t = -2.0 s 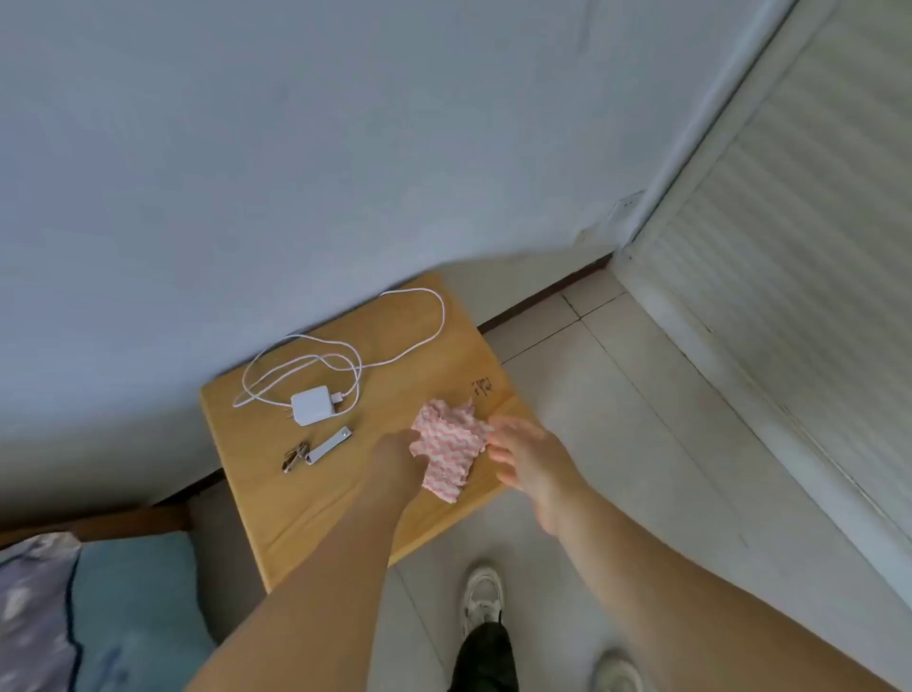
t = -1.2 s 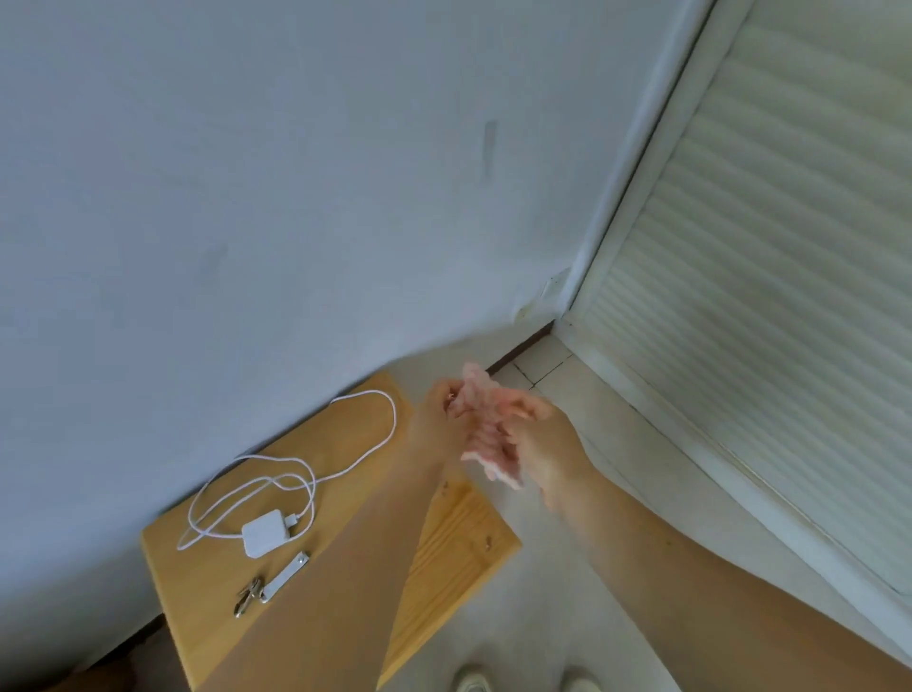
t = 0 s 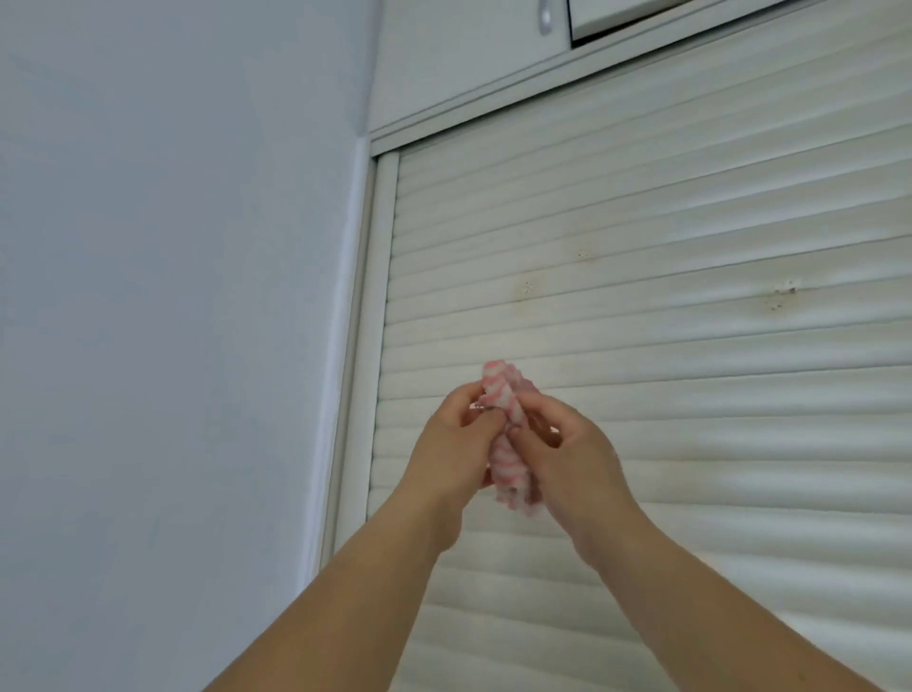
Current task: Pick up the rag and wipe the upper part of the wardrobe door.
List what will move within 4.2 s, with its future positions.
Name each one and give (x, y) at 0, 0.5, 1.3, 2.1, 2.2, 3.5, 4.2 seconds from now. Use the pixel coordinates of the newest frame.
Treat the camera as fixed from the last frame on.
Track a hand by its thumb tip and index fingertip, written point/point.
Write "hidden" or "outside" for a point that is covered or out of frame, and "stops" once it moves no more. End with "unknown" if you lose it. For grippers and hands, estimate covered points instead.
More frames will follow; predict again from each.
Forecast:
pink and white rag: (509, 432) (450, 322) (456, 299) (488, 300) (489, 295) (590, 264) (550, 266)
left hand: (507, 400)/(519, 383) (432, 330)/(446, 301) (402, 348)/(403, 297) (434, 350)/(451, 308) (433, 350)/(451, 308) (457, 329)/(469, 290) (477, 313)/(488, 286)
right hand: (506, 410)/(488, 399) (459, 308)/(440, 301) (446, 314)/(440, 296) (455, 326)/(465, 301) (465, 322)/(462, 295) (557, 273)/(560, 250) (526, 276)/(521, 256)

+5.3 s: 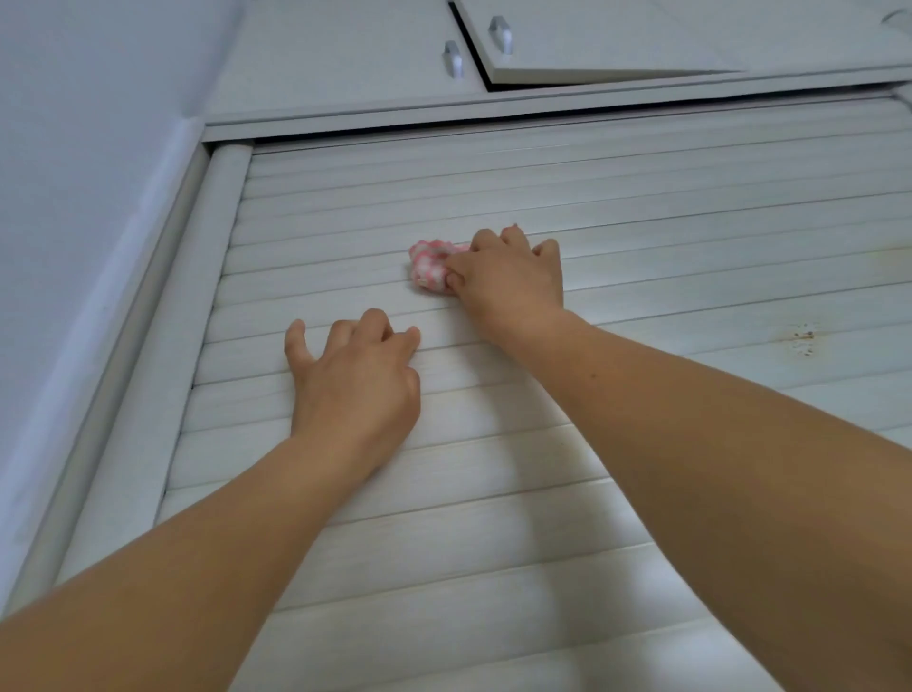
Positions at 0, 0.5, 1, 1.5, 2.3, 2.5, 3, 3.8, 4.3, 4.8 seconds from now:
pink and white rag: (456, 265) (636, 237) (433, 264) (644, 213) (384, 248) (335, 279) (464, 330) (465, 364) (615, 360) (489, 428)
left hand: (399, 351)/(418, 325) (396, 336)/(416, 333) (392, 346)/(415, 324) (389, 346)/(417, 325) (286, 370)/(321, 321) (219, 366)/(244, 302) (319, 407)/(360, 343) (322, 457)/(358, 373) (335, 471)/(379, 391) (338, 482)/(379, 395)
right hand: (459, 261)/(447, 265) (656, 236)/(653, 243) (431, 275)/(416, 263) (619, 238)/(633, 220) (389, 283)/(364, 247) (339, 324)/(309, 279) (468, 383)/(449, 315) (450, 421)/(444, 353) (625, 409)/(596, 357) (498, 504)/(467, 432)

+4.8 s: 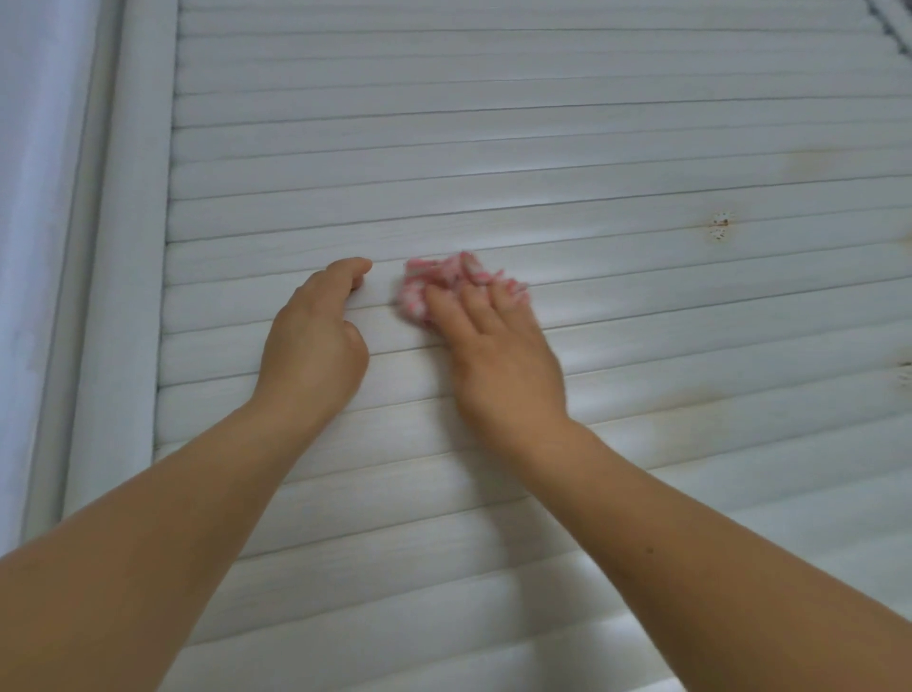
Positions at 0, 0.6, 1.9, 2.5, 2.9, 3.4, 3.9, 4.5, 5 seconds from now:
pink and white rag: (456, 287) (617, 281) (401, 406) (659, 358) (756, 340) (782, 349) (625, 419) (731, 398) (767, 388)
left hand: (325, 328)/(357, 256) (318, 328)/(356, 260) (297, 393)/(364, 320) (496, 411)/(540, 350) (541, 402)/(569, 353) (547, 437)/(579, 367) (526, 478)/(525, 410) (527, 475)/(528, 412) (501, 484)/(528, 413)
right hand: (463, 344)/(436, 294) (615, 341)/(599, 285) (432, 460)/(406, 416) (681, 409)/(643, 372) (788, 374)/(741, 344) (788, 396)/(764, 351) (657, 473)/(610, 446) (748, 426)/(708, 396) (783, 423)/(745, 384)

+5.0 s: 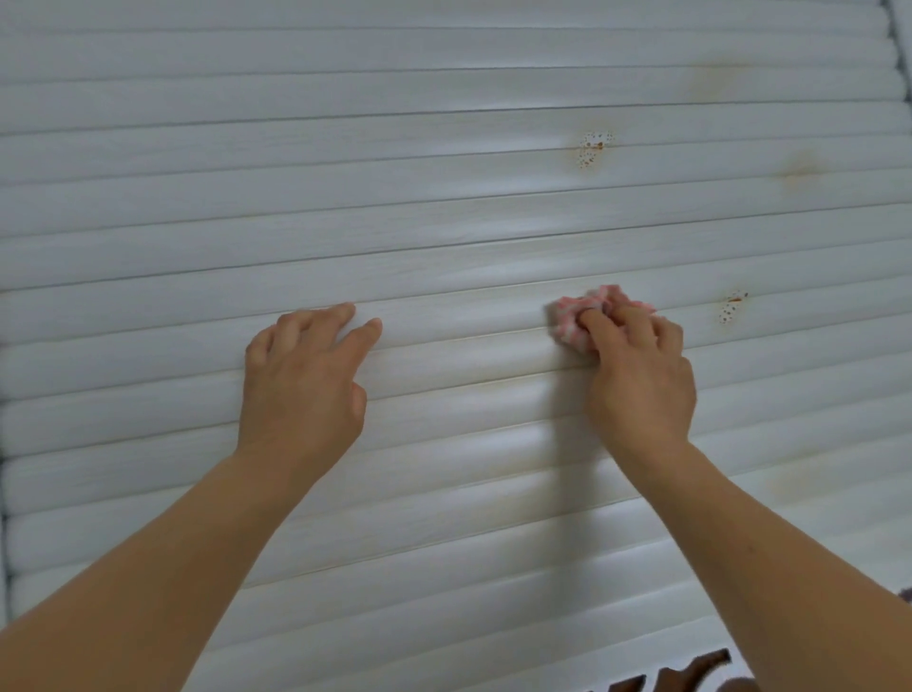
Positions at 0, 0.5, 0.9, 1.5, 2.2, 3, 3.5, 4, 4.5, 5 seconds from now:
pink and white rag: (596, 317) (491, 320) (517, 282) (372, 297) (498, 335) (576, 362) (456, 383) (628, 357) (549, 418) (486, 429)
left hand: (338, 392)/(368, 330) (334, 385)/(364, 328) (337, 386)/(366, 326) (277, 408)/(271, 327) (297, 412)/(292, 333) (372, 441)/(371, 369) (377, 439)/(372, 368) (373, 437)/(372, 369) (316, 443)/(359, 370) (313, 495)/(349, 422)
right hand: (599, 348)/(582, 312) (502, 359)/(489, 342) (515, 305)/(503, 273) (393, 337)/(376, 320) (502, 369)/(489, 342) (584, 389)/(576, 364) (457, 414)/(449, 383) (635, 386)/(621, 356) (533, 474)/(526, 415) (505, 476)/(482, 443)

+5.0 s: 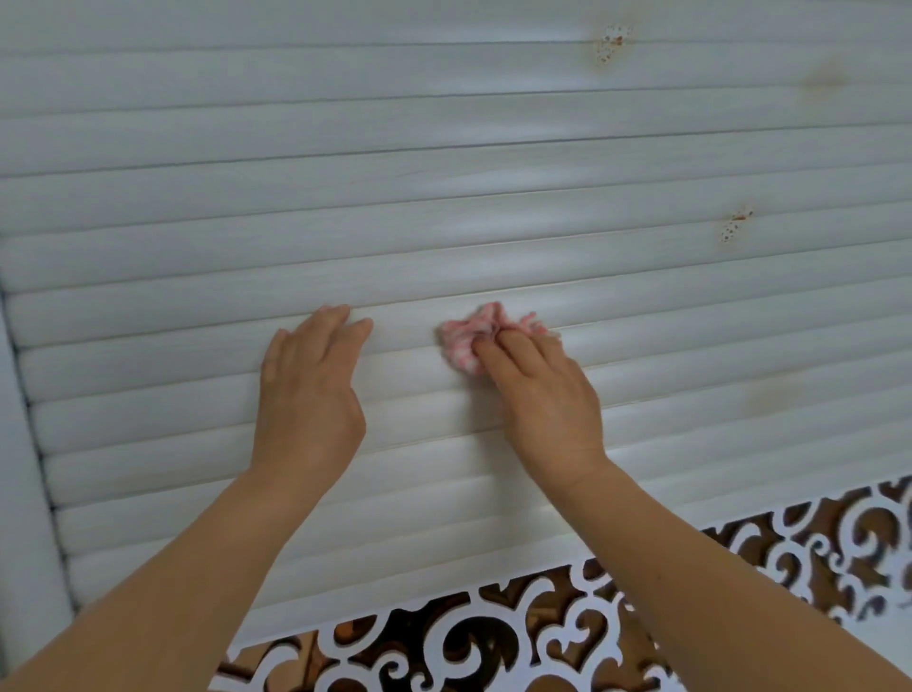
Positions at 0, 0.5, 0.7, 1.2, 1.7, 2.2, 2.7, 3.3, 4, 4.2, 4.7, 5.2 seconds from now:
pink and white rag: (487, 337) (513, 333) (430, 345) (253, 378) (212, 453) (412, 438) (331, 470) (383, 494) (455, 485) (559, 465) (520, 442) (558, 419)
left hand: (323, 392)/(355, 327) (306, 393)/(353, 323) (226, 386)/(265, 303) (41, 459)/(95, 347) (80, 480)/(123, 372) (198, 494)/(216, 399) (208, 505)/(225, 406) (187, 507)/(228, 405) (293, 503)/(332, 408) (352, 488)/(385, 399) (374, 488)/(396, 403) (362, 492)/(388, 425)
right hand: (505, 378)/(483, 351) (521, 369)/(503, 343) (439, 383)/(421, 357) (268, 416)/(252, 390) (232, 489)/(208, 457) (425, 471)/(417, 444) (358, 525)/(333, 467) (384, 558)/(376, 493) (466, 549)/(450, 488) (564, 499)/(548, 460) (511, 488)/(500, 428) (572, 482)/(552, 426)

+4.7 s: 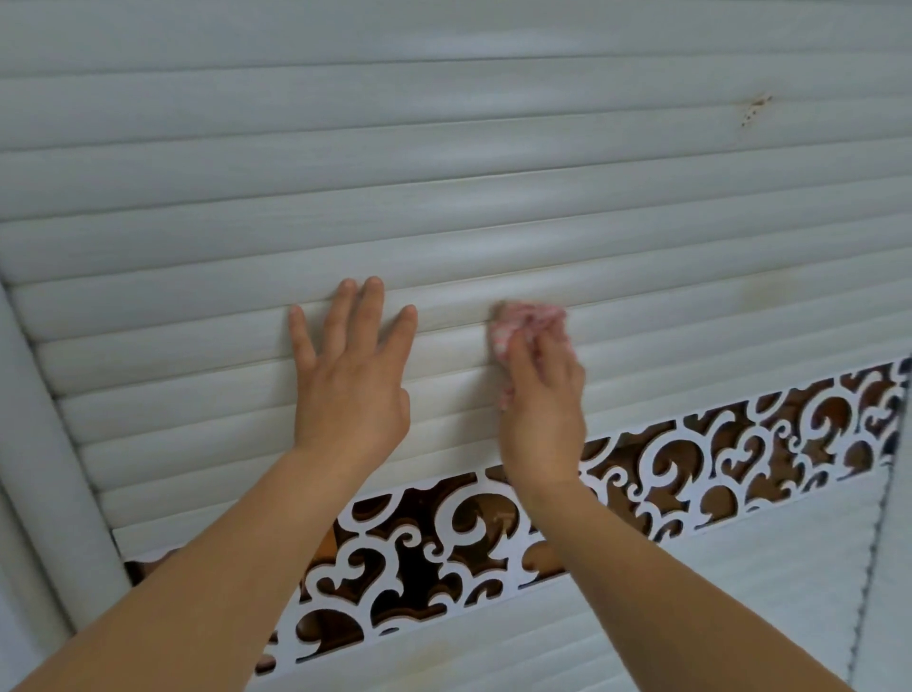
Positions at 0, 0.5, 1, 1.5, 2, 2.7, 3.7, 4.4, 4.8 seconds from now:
pink and white rag: (529, 334) (563, 315) (476, 326) (598, 303) (487, 314) (469, 287) (579, 275) (674, 223) (673, 175)
left hand: (387, 378)/(408, 293) (375, 383)/(398, 318) (386, 376)/(399, 317) (382, 365)/(399, 317) (393, 355)/(402, 318) (392, 346)/(400, 314) (489, 332)/(484, 293) (491, 319)/(489, 270) (480, 337)/(489, 260)
right hand: (519, 378)/(509, 321) (575, 373)/(558, 321) (481, 365)/(468, 329) (591, 344)/(586, 309) (493, 360)/(464, 307) (458, 308)/(439, 281) (585, 312)/(558, 270) (652, 274)/(666, 191) (616, 249)/(644, 154)

